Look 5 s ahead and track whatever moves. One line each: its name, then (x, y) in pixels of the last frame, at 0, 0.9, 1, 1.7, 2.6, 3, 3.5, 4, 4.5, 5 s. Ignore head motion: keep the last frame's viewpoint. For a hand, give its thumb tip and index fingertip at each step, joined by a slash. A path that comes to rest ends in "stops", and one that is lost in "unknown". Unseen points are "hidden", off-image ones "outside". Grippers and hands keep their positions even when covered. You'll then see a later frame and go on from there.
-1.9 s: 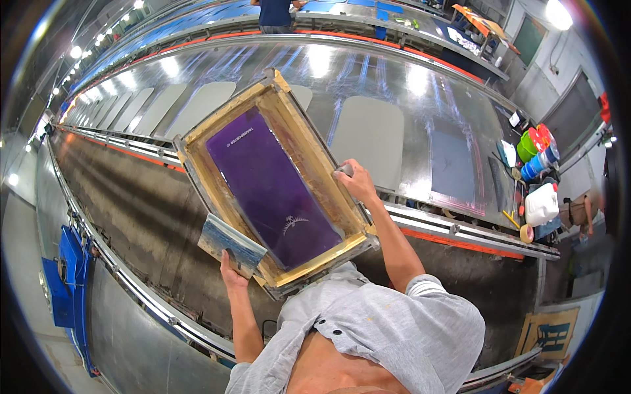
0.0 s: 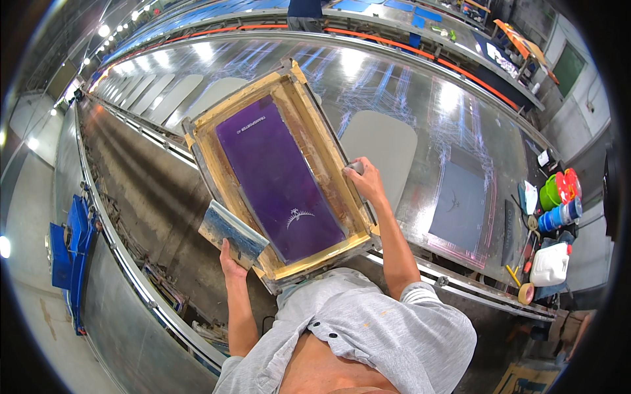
wooden screen-printing frame with purple mesh: (278, 178) (301, 184) (299, 181) (299, 180) (306, 186) (300, 185) (294, 178) (320, 172) (314, 172) (296, 169)
ink-stained squeegee with wooden handle: (233, 234) (235, 239) (233, 235) (240, 232) (250, 241) (250, 239) (238, 231) (247, 215) (240, 212) (231, 218)
left hand: (224, 239)/(232, 230) (222, 240)/(232, 234) (223, 238)/(233, 232) (230, 235)/(240, 227) (240, 244)/(248, 237) (240, 243)/(248, 235) (229, 236)/(238, 229) (240, 217)/(253, 213) (232, 214)/(244, 210) (227, 223)/(236, 217)
right hand: (346, 170)/(353, 164) (353, 177)/(361, 171) (355, 176)/(362, 170) (365, 177)/(371, 172) (375, 179)/(382, 174) (376, 175)/(382, 170) (372, 178)/(377, 173) (391, 188)/(396, 185) (383, 189)/(389, 187) (367, 167)/(371, 165)

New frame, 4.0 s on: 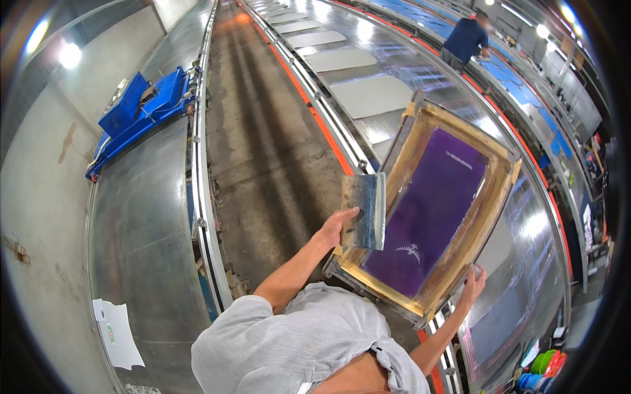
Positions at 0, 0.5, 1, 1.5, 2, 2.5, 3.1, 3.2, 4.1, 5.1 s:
wooden screen-printing frame with purple mesh: (429, 212) (425, 208) (416, 197) (249, 241) (199, 341) (201, 349) stops
ink-stained squeegee with wooden handle: (363, 211) (358, 203) (352, 207) (232, 300) (208, 387) outside (278, 308) (287, 289) (313, 230) (296, 210)
left hand: (358, 209)/(367, 211) (352, 201)/(361, 203) (349, 210)/(354, 207) (231, 310)/(234, 296) (207, 392)/(205, 384) outside (274, 294)/(263, 307) (281, 275)/(272, 290) (298, 219)/(299, 241) (281, 200)/(287, 214)
right hand: (471, 268)/(474, 268) (467, 266)/(470, 265) (469, 240)/(470, 239) (328, 160)/(328, 163) (178, 262)/(179, 259) (188, 284)/(194, 285) (195, 238)/(183, 235) (195, 242)/(183, 240) (195, 264)/(182, 259) (195, 257)/(181, 253)

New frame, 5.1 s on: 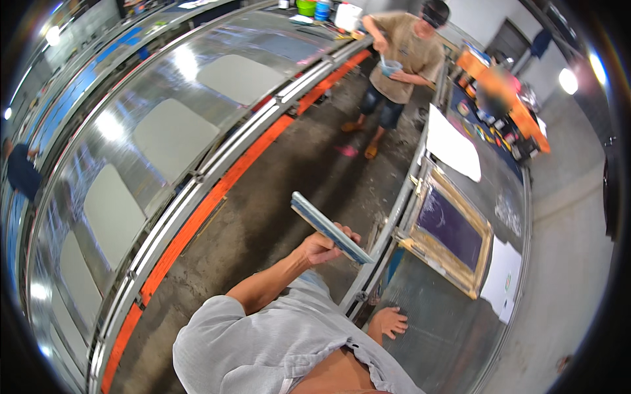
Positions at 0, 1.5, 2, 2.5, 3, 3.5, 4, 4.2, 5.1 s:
ink-stained squeegee with wooden handle: (330, 229) (330, 232) (333, 236) (336, 238) (373, 211) (456, 188) (440, 216) (438, 236) (422, 201)
left hand: (330, 248)/(338, 232) (334, 249)/(339, 233) (336, 253)/(340, 240) (338, 254)/(343, 242) (371, 220)/(377, 211) (449, 186)/(448, 182) (435, 210)/(436, 210) (428, 226)/(438, 227) (423, 213)/(422, 200)
right hand: (398, 309)/(407, 319) (394, 310)/(403, 320) (393, 309)/(402, 320) (391, 309)/(401, 320) (387, 309)/(397, 320) (382, 313)/(394, 323) (382, 314)/(393, 324) (383, 313)/(394, 323) (389, 310)/(398, 321)

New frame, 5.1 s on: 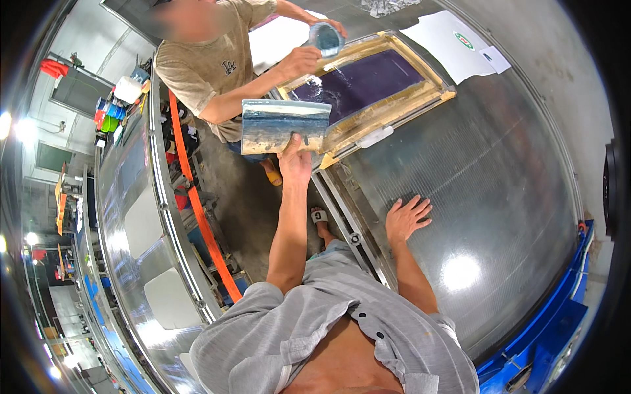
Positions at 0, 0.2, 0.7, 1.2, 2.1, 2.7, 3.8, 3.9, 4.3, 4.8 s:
ink-stained squeegee with wooden handle: (285, 127) (285, 128) (285, 133) (292, 136) (295, 137) (297, 131) (306, 114) (305, 116) (316, 116) (282, 138)
left hand: (297, 135)/(287, 124) (299, 138)/(283, 125) (302, 145)/(279, 127) (309, 149)/(288, 130) (310, 150)/(289, 130) (317, 147)/(297, 132) (324, 134)/(314, 123) (323, 136)/(313, 125) (327, 139)/(310, 123) (298, 153)/(278, 134)
right hand: (402, 201)/(421, 196) (401, 201)/(420, 196) (400, 200)/(420, 195) (400, 200)/(419, 195) (400, 201)/(419, 196) (401, 199)/(420, 194) (399, 185)/(411, 173) (399, 185)/(411, 174) (408, 193)/(424, 186) (412, 203)/(427, 199)

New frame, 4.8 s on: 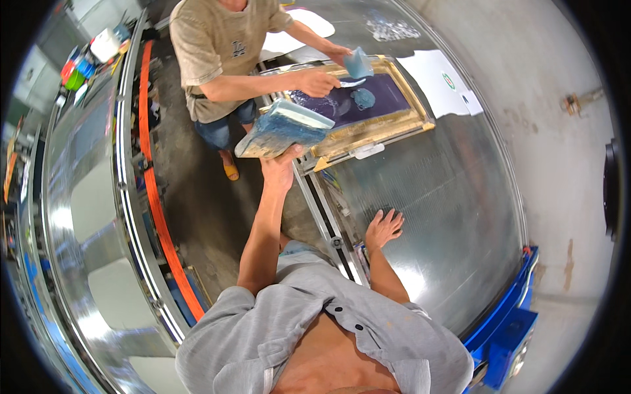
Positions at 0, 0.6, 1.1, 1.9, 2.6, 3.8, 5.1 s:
wooden screen-printing frame with purple mesh: (350, 100) (350, 100) (354, 107) (324, 85) (203, 64) (93, 214) (261, 343)
ink-stained squeegee with wooden handle: (284, 131) (287, 107) (261, 78) (184, 75) (129, 119) (62, 265) (335, 367)
left hand: (300, 149)/(279, 126) (291, 124)/(280, 102) (266, 94)/(263, 84) (168, 85)/(186, 70) (115, 131)/(129, 117) (55, 263)/(66, 273) (346, 371)/(354, 370)
right hand: (380, 212)/(393, 210) (409, 186)/(407, 188) (388, 136)/(383, 141) (380, 144)/(375, 139) (281, 67)/(279, 55) (117, 152)/(119, 162) (204, 276)/(215, 283)

